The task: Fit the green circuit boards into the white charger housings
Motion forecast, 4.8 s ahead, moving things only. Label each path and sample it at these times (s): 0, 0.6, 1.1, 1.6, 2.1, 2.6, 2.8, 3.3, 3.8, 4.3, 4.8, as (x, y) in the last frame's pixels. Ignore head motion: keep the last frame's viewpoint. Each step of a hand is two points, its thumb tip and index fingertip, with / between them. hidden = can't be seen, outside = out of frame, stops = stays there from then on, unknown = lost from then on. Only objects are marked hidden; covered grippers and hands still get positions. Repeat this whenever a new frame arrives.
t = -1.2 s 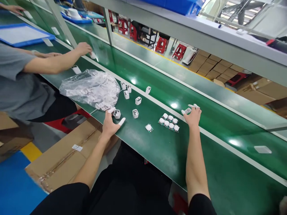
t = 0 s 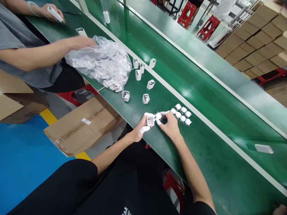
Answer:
white charger housing: (150, 121) (150, 124) (148, 127) (147, 128) (147, 128) (147, 128) (148, 127) (148, 125) (149, 125) (148, 124) (197, 114)
green circuit board: (158, 116) (164, 120) (157, 128) (154, 130) (154, 131) (154, 131) (153, 130) (152, 126) (153, 127) (153, 125) hidden
left hand: (150, 127)/(154, 118) (154, 129)/(149, 120) (151, 137)/(151, 124) (150, 137)/(151, 124) (151, 137)/(152, 124) (151, 137)/(152, 124) (151, 138)/(152, 124) (152, 134)/(152, 122) (152, 136)/(152, 122) (153, 133)/(152, 120) (195, 119)/(198, 107)
right hand: (158, 118)/(159, 116) (165, 123)/(165, 114) (155, 137)/(159, 123) (153, 139)/(156, 125) (154, 138)/(155, 126) (153, 138)/(154, 125) (150, 136)/(153, 122) (151, 135)/(154, 122) (152, 133)/(151, 123) (153, 132)/(153, 126) (195, 117)/(201, 114)

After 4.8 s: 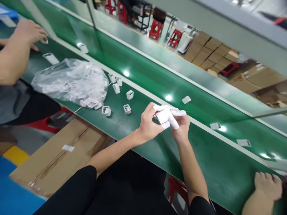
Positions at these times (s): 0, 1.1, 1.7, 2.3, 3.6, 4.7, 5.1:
white charger housing: (164, 116) (261, 104) (212, 100) (198, 104) (187, 90) stops
white charger housing: (187, 100) (187, 100) (187, 100) (187, 100) (170, 81) (197, 116) (195, 115)
green circuit board: (170, 115) (170, 115) (170, 115) (170, 115) (175, 113) (255, 132) (259, 128)
left hand: (169, 120)/(167, 109) (208, 108)/(216, 92) (188, 78)/(185, 77) (165, 90)/(162, 84) (171, 84)/(165, 78) (204, 131)/(231, 114) (205, 131)/(234, 111)
right hand: (168, 118)/(172, 114) (228, 114)/(219, 106) (189, 107)/(194, 101) (182, 109)/(182, 106) (171, 116)/(173, 111) (209, 135)/(258, 129) (208, 133)/(260, 127)

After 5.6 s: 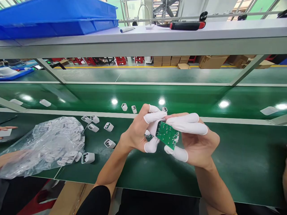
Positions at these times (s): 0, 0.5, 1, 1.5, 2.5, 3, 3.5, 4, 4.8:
white charger housing: (154, 128) (159, 126) (164, 123) (162, 123) (175, 115) (169, 113) (167, 103) (174, 111) (142, 123)
white charger housing: (88, 158) (88, 158) (88, 158) (88, 158) (88, 158) (88, 158) (88, 158) (88, 158) (112, 165)
left hand: (162, 142)/(169, 114) (164, 142)/(170, 116) (165, 134)/(168, 121) (163, 131)/(166, 117) (167, 131)/(164, 108) (165, 120)/(161, 113) (150, 98)/(147, 99) (108, 156)/(100, 157) (119, 167)/(109, 158)
right hand: (162, 145)/(178, 128) (160, 135)/(174, 115) (158, 126)/(165, 117) (160, 125)/(165, 119) (168, 129)/(177, 108) (174, 119)/(168, 109) (165, 109)/(172, 101) (172, 112)/(176, 109) (127, 148)/(128, 147)

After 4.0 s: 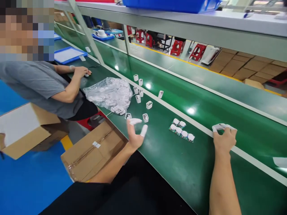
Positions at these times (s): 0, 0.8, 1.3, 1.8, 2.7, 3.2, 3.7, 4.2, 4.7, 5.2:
white charger housing: (218, 127) (146, 94) stops
white charger housing: (128, 117) (146, 133) (145, 136) (144, 137) (144, 142) (144, 142) (145, 143) (147, 142) (151, 133) (159, 133)
green circuit board: hidden (150, 133) (151, 136) (152, 138) (151, 145) (151, 146) (151, 147) (149, 144) hidden hidden
left hand: (145, 125)/(140, 122) (150, 138)/(146, 127) (151, 141)/(149, 133) (152, 144)/(149, 133) (150, 153)/(148, 135) (151, 153)/(148, 136) (151, 155)/(149, 136) (152, 157)/(150, 136) (159, 139)/(153, 128) (161, 136)/(153, 132)
right hand: (213, 127)/(219, 126) (164, 129)/(165, 129) (152, 141)/(152, 141) (154, 144)/(155, 143) (153, 157)/(157, 151) (154, 158)/(156, 153) (154, 158)/(155, 152) (148, 155)/(150, 136) (155, 135)/(159, 130) (162, 129)/(160, 128)

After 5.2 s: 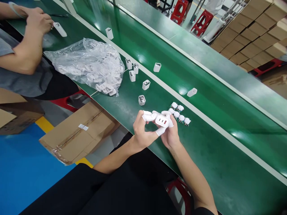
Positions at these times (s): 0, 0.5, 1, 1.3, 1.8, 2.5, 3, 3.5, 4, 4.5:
white charger housing: (161, 120) (155, 120) (146, 131) (145, 132) (147, 129) (129, 99) (123, 90) (129, 100) (136, 101) (138, 99)
white charger housing: (192, 92) (192, 92) (192, 92) (192, 92) (192, 92) (192, 92) (192, 92) (155, 61) (165, 88) (167, 95)
green circuit board: hidden hidden (146, 129) (146, 127) (147, 127) (132, 94) (125, 89) hidden hidden hidden
left hand: (164, 123)/(156, 119) (159, 125)/(149, 121) (153, 142)/(152, 134) (154, 147)/(152, 139) (151, 141)/(153, 130) (137, 101)/(122, 103) (129, 97)/(119, 95) (129, 104)/(128, 100) (135, 106)/(134, 99) (145, 106)/(144, 99)
right hand: (165, 115)/(162, 114) (160, 119)/(161, 113) (146, 141)/(155, 122) (151, 136)/(155, 123) (153, 132)/(157, 121) (135, 95)/(130, 86) (127, 93)/(126, 82) (153, 67)/(157, 61) (165, 95)/(166, 88) (156, 97)/(159, 87)

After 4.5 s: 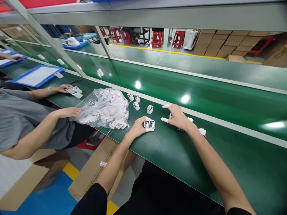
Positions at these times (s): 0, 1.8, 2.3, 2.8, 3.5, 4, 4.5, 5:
white charger housing: (147, 125) (159, 121) (159, 121) (159, 121) (159, 121) hidden hidden hidden
white charger housing: (171, 115) (207, 111) (208, 121) stops
white charger housing: (150, 109) (150, 109) (150, 109) (150, 109) (148, 109) (189, 98) (196, 101) (196, 99)
green circuit board: hidden hidden hidden hidden hidden (198, 98) (204, 103) hidden
left hand: (155, 129)/(152, 123) (206, 165)/(205, 144) unknown
right hand: (162, 118)/(162, 108) (197, 115)/(199, 108) (203, 123)/(204, 118) (207, 126)/(210, 120) (166, 106)/(165, 105) (197, 106)/(200, 99) (206, 106)/(204, 107) (205, 114)/(217, 91)

